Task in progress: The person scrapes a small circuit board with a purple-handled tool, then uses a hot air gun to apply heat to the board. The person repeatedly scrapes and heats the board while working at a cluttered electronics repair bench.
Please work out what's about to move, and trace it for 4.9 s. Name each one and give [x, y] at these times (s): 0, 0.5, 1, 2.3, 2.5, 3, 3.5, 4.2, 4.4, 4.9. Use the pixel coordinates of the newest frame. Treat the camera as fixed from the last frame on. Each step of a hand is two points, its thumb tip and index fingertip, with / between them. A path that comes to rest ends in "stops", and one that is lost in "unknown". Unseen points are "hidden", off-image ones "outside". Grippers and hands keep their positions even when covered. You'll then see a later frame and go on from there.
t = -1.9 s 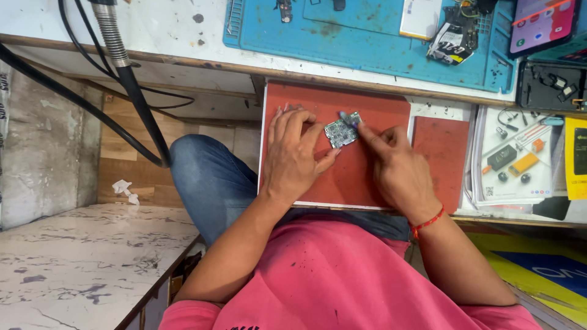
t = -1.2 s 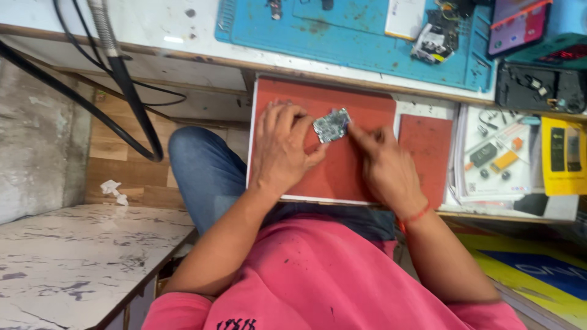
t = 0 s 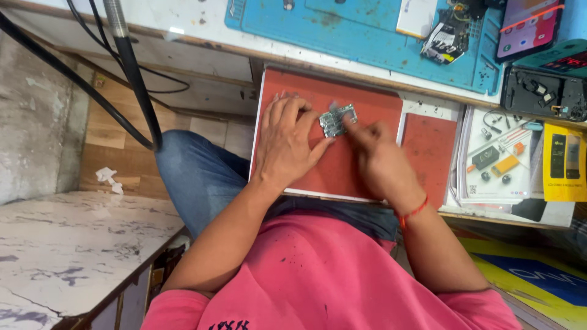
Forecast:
small green circuit board: [338, 121] [335, 122] [339, 122] [340, 124] [340, 119] [353, 115] [349, 125] stops
purple-handled toothbrush: [346, 119] [345, 116] [355, 119] [344, 139] [342, 136] [347, 130] [346, 141] [345, 135] stops
left hand: [329, 142]/[317, 117] [328, 145]/[315, 117] [332, 142]/[322, 114] [333, 140]/[322, 108] [330, 144]/[317, 116] [342, 137]/[327, 109] [339, 141]/[325, 111] [336, 141]/[328, 113] [336, 145]/[324, 116] [336, 143]/[324, 116]
right hand: [362, 151]/[346, 124] [360, 146]/[349, 121] [368, 147]/[354, 118] [366, 164]/[346, 131] [368, 174]/[348, 145] [368, 161]/[347, 128] [374, 160]/[349, 130] [367, 157]/[345, 130] stops

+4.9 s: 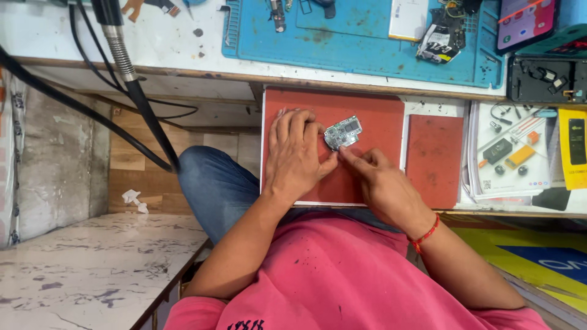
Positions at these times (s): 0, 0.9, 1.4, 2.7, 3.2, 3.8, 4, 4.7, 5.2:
purple-handled toothbrush: [339, 149] [346, 144] [342, 149] [362, 128] [348, 145] [350, 143] [361, 148] [346, 127] [341, 141]
right hand: [367, 170]/[343, 145] [368, 166]/[346, 142] [369, 171]/[344, 143] [380, 160]/[363, 133] [373, 165]/[353, 139] [381, 173]/[355, 147] [383, 173]/[361, 140] [374, 161]/[351, 138] [369, 167]/[345, 143]

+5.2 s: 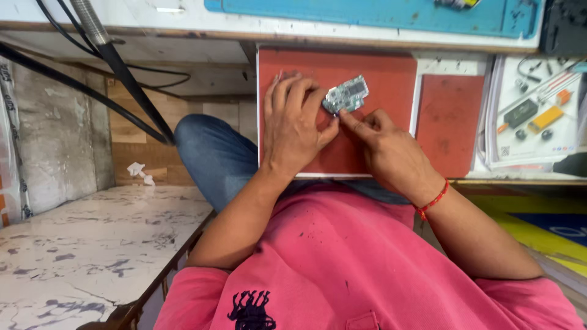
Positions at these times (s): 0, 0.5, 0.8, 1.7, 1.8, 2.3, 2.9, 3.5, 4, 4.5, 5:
small green circuit board: [346, 95] [340, 112] [338, 114] [336, 115] [332, 115] [336, 118] [331, 120] [331, 120] [317, 121] [314, 119] [310, 111]
purple-handled toothbrush: [340, 113] [342, 128] [345, 121] [338, 126] [352, 105] [349, 117] [355, 105] [309, 164] [294, 152] [290, 138] [288, 119]
left hand: [333, 121]/[322, 95] [331, 133]/[321, 109] [329, 133]/[314, 102] [326, 136]/[311, 107] [325, 134]/[309, 107] [327, 137]/[312, 107] [328, 152]/[311, 127] [306, 151]/[324, 162] [282, 173]/[288, 145] [278, 153]/[282, 134] [287, 136]/[287, 131]
right hand: [372, 141]/[345, 115] [370, 153]/[347, 125] [372, 148]/[347, 119] [360, 147]/[341, 123] [373, 138]/[355, 114] [360, 137]/[347, 108] [367, 133]/[358, 106] [331, 144]/[319, 103] [330, 133]/[321, 103] [327, 130]/[316, 104] [329, 123]/[317, 101]

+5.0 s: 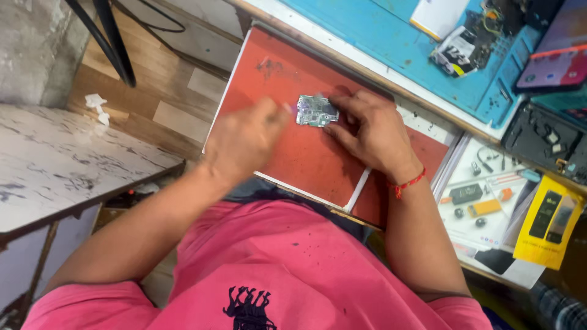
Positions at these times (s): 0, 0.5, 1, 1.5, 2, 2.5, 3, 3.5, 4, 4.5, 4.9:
small green circuit board: [317, 111] [325, 112] [333, 125] [341, 116] [332, 113] [342, 101] [343, 111] [335, 108] [332, 113] [333, 104] [331, 109]
purple-handled toothbrush: [291, 109] [302, 134] [293, 108] [309, 140] [306, 122] [320, 113] [312, 102] [317, 115] [295, 116] [290, 127] [294, 98]
left hand: [282, 127]/[284, 121] [282, 140]/[296, 128] [274, 122]/[290, 108] [295, 144]/[311, 132] [288, 135]/[300, 121] [295, 130]/[312, 110] [289, 116]/[307, 99] [297, 129]/[313, 111] [282, 120]/[278, 115] [271, 134]/[288, 123] [278, 109]/[292, 97]
right hand: [330, 132]/[329, 104] [344, 128]/[344, 102] [353, 137]/[352, 114] [355, 131]/[363, 108] [351, 132]/[354, 109] [357, 123]/[361, 98] [360, 130]/[362, 107] [350, 128]/[354, 105] [350, 129]/[354, 108] [345, 129]/[351, 94] [337, 131]/[343, 97]

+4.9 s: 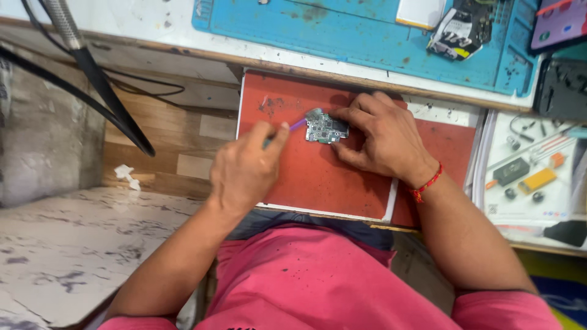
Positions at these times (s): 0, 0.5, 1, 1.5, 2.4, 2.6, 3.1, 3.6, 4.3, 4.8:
small green circuit board: [327, 129] [329, 131] [331, 134] [329, 134] [334, 139] [334, 139] [333, 129] [330, 129] [325, 148] [321, 157]
purple-handled toothbrush: [290, 128] [307, 152] [290, 132] [305, 152] [321, 155] [359, 151] [353, 141] [357, 125] [351, 148] [324, 175]
left hand: [278, 143]/[288, 129] [286, 164]/[298, 144] [277, 154]/[287, 134] [283, 164]/[296, 145] [315, 160]/[328, 159] [315, 156]/[305, 113] [323, 150]/[313, 118] [325, 152]/[304, 121] [313, 171]/[298, 135] [312, 180]/[298, 145]
right hand: [339, 145]/[335, 114] [345, 145]/[338, 118] [347, 150]/[338, 120] [343, 151]/[337, 119] [327, 178]/[327, 168] [357, 169]/[357, 139] [371, 182]/[356, 142] [361, 165]/[354, 124] [363, 194]/[345, 158] [358, 197]/[337, 163]

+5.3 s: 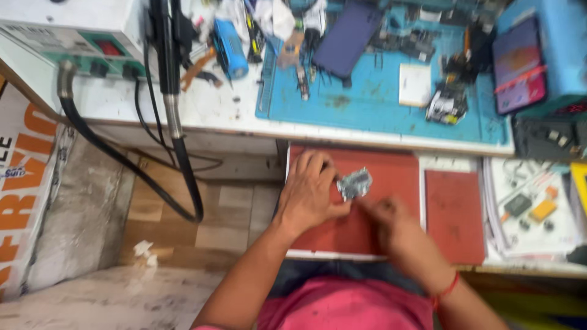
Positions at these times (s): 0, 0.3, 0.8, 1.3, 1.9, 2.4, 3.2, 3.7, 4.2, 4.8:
small green circuit board: [354, 184] [351, 181] [351, 178] [351, 173] [345, 171] [346, 172] [353, 171] [357, 168] [370, 190] [366, 181]
purple-handled toothbrush: [360, 200] [369, 169] [359, 185] [347, 186] [358, 166] [360, 163] [355, 184] [359, 180] [380, 198] [363, 193]
left hand: [344, 205]/[334, 182] [347, 196]/[329, 174] [343, 195]/[330, 176] [338, 193]/[326, 171] [339, 190]/[331, 170] [342, 193]/[330, 170] [341, 190]/[330, 170] [351, 187]/[336, 168] [361, 202]/[352, 176] [353, 195]/[346, 175]
right hand: [382, 218]/[360, 189] [384, 208]/[365, 180] [378, 211]/[356, 183] [378, 204]/[356, 179] [383, 203]/[362, 174] [376, 202]/[357, 177] [382, 206]/[359, 181] [380, 201]/[359, 178] [396, 211]/[381, 179] [394, 213]/[373, 180]

